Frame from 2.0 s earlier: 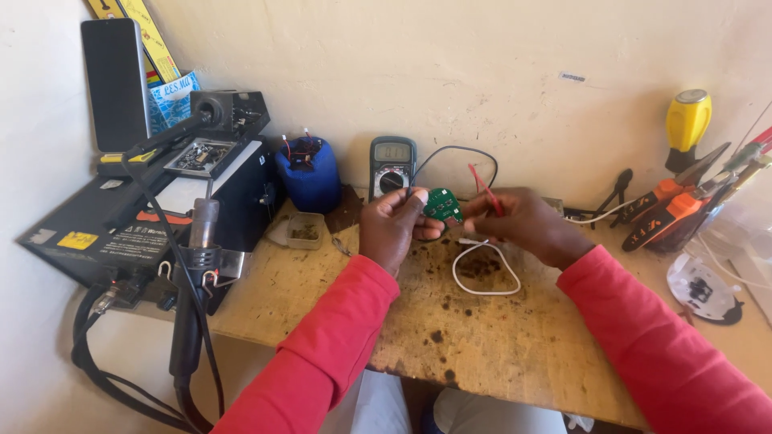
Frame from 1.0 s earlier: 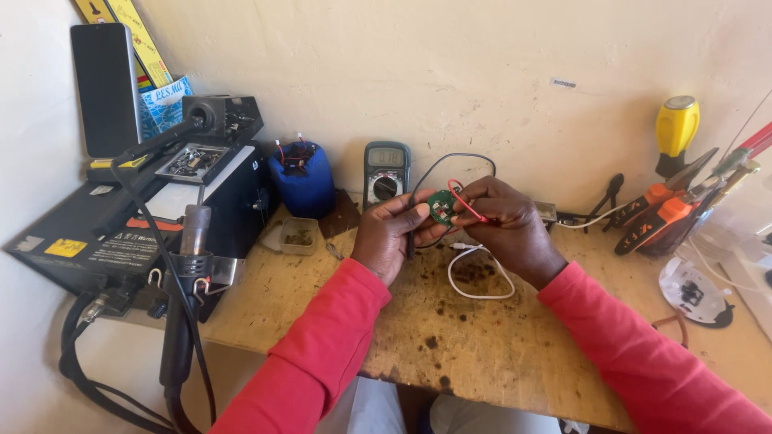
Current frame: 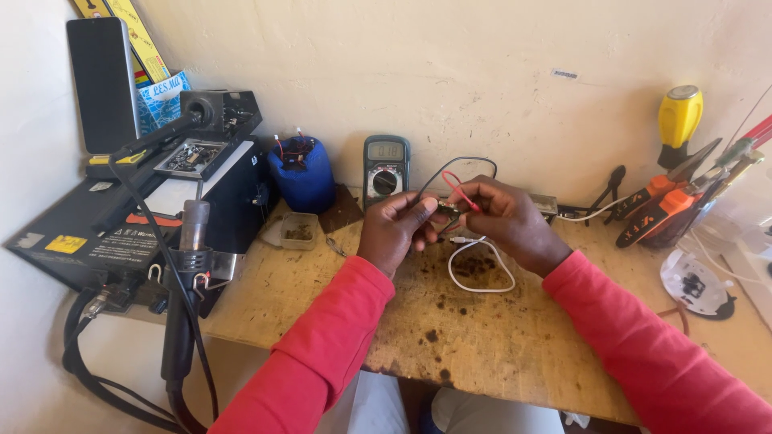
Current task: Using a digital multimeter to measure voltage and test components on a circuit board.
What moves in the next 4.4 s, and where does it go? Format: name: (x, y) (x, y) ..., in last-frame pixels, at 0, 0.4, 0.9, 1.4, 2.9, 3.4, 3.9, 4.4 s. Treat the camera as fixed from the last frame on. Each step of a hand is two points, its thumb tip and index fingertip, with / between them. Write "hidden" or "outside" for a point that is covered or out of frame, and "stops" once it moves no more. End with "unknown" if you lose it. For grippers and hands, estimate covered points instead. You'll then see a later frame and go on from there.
small green circuit board: (448, 213) (450, 222) (453, 233) (442, 212) (441, 209) (439, 207) (443, 213) (444, 215)
red multimeter probe: (473, 206) (479, 199) (483, 205) (485, 209) (504, 188) stops
white USB cable: (481, 289) (481, 289) (481, 289) (481, 289) (486, 273) (490, 272) (513, 284) (512, 286)
left hand: (434, 202)/(438, 198) (438, 205)/(441, 213) (434, 222)/(443, 216) (422, 208)/(429, 205) (423, 208)/(427, 208) (421, 207)/(425, 207) (424, 211)/(429, 211) (427, 212)/(431, 210)
right hand: (459, 223)/(448, 202) (465, 223)/(450, 205) (459, 222)/(452, 212) (475, 227)/(466, 219) (475, 203)/(473, 196) (474, 206)/(477, 193) (478, 223)/(478, 204) (479, 226)/(478, 205)

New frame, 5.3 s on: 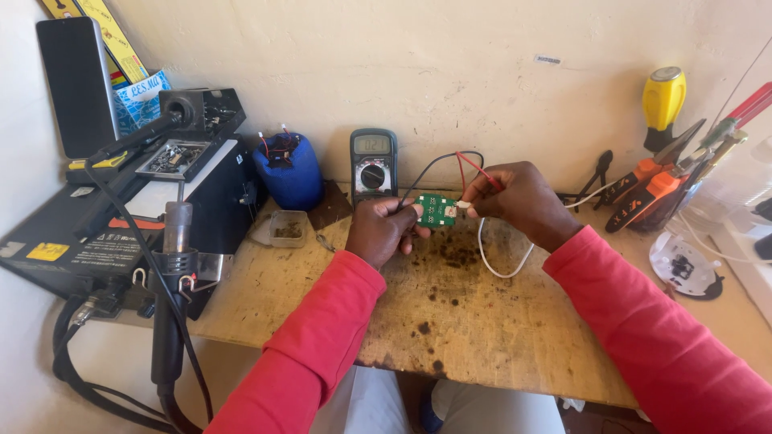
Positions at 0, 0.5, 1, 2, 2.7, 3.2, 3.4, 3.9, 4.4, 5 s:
small green circuit board: (437, 211) (445, 222) (447, 226) (447, 234) stops
red multimeter probe: (492, 182) (503, 194) (480, 181) (476, 191) (472, 212) stops
black multimeter probe: (399, 206) (404, 215) (407, 217) (405, 227) (401, 205) (403, 205) (406, 207) stops
left hand: (420, 211)/(423, 205) (425, 225)/(431, 222) (426, 231)/(431, 224) (395, 176)/(413, 208) (423, 217)/(415, 206) (426, 215)/(421, 209) (429, 220)/(424, 211) (428, 221)/(423, 208) (430, 224)/(424, 212) (429, 227)/(426, 215)
right hand: (465, 217)/(462, 199) (484, 146)/(466, 172) (466, 171)/(469, 178) (460, 205)/(450, 204) (453, 253)/(449, 222) stops

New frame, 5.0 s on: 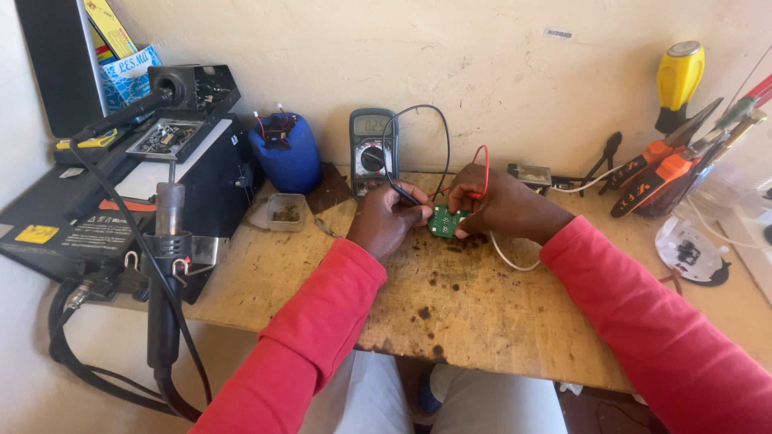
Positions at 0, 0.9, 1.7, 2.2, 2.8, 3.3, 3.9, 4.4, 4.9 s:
red multimeter probe: (478, 195) (458, 185) (457, 184) (457, 183) (456, 186) (457, 185) (457, 186) (446, 160) (394, 156)
right hand: (456, 235)/(452, 213) (440, 189)/(437, 191) (438, 189)/(436, 195) (440, 192)/(438, 195) (439, 195)/(435, 201) (439, 194)/(435, 200) (439, 195)/(435, 201) (428, 166)/(416, 165) (374, 169)/(386, 163)

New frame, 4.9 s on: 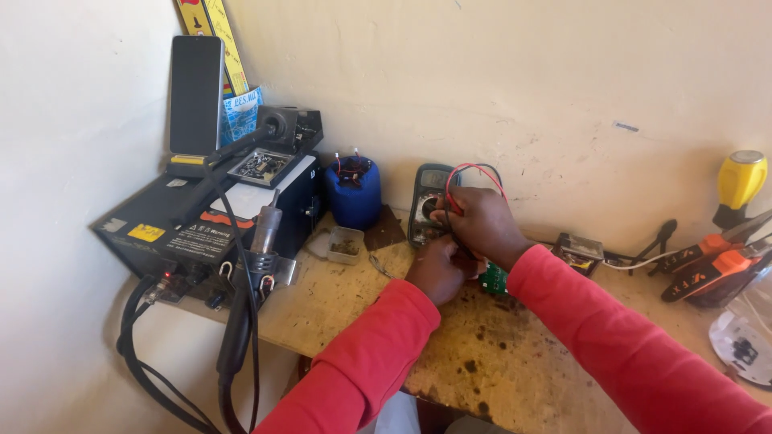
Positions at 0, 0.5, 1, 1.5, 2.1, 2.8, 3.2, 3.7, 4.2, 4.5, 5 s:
red multimeter probe: (455, 206) (453, 204) (454, 202) (531, 237) (532, 235) (525, 240) stops
right hand: (434, 215)/(445, 211) (431, 213)/(447, 210) (431, 212)/(446, 212) (519, 191)/(505, 230) (506, 257)/(510, 240) (490, 267)/(494, 252) stops

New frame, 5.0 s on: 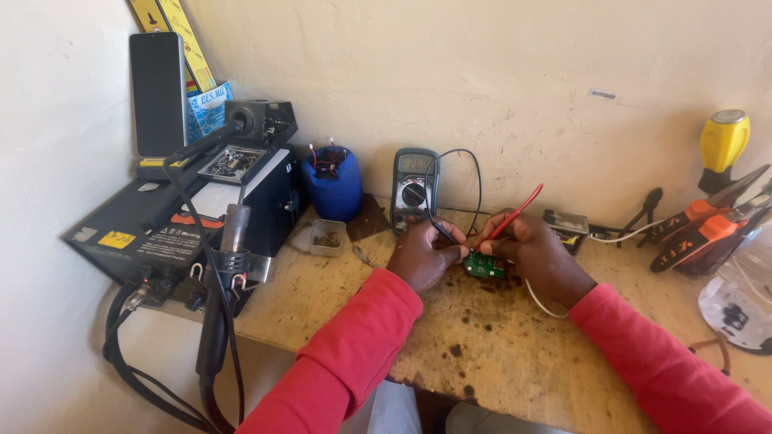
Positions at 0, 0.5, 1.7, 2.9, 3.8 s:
black multimeter probe: (444, 231) (445, 232) (446, 233) (447, 232) (446, 260)
left hand: (462, 251)/(462, 240) (463, 253)/(463, 240) (464, 252)/(465, 242) (464, 253)/(464, 242) (433, 204)/(458, 231)
right hand: (472, 254)/(474, 240) (473, 254)/(475, 240) (474, 254)/(477, 241) (472, 255)/(475, 242) (483, 229)/(478, 228)

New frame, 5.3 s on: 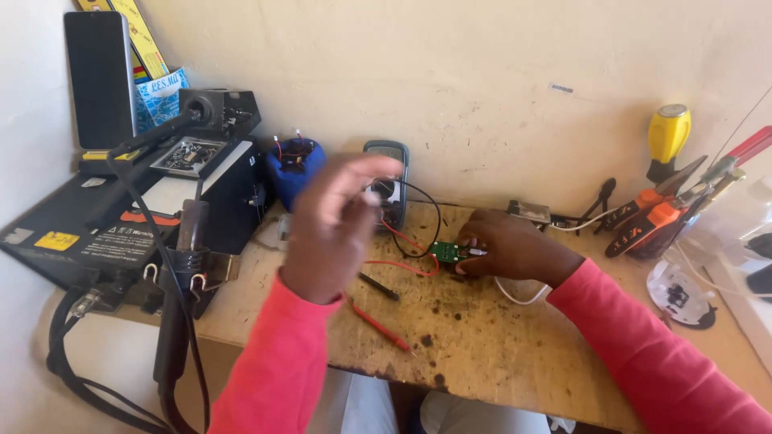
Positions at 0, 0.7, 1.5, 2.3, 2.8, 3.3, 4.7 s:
small green circuit board: (449, 253) (468, 230) (458, 229) (458, 217) stops
white USB cable: (520, 301) (519, 300) (556, 304) (527, 304) stops
left hand: (375, 191)/(402, 164) (474, 227)/(478, 218) (465, 225)/(468, 218) (461, 200)/(463, 197) stops
right hand: (460, 266)/(461, 245) (495, 246)/(486, 236) (552, 259)/(538, 259) (484, 221)/(472, 191) (484, 223)/(468, 191) (483, 221)/(468, 194) (481, 225)/(471, 202)

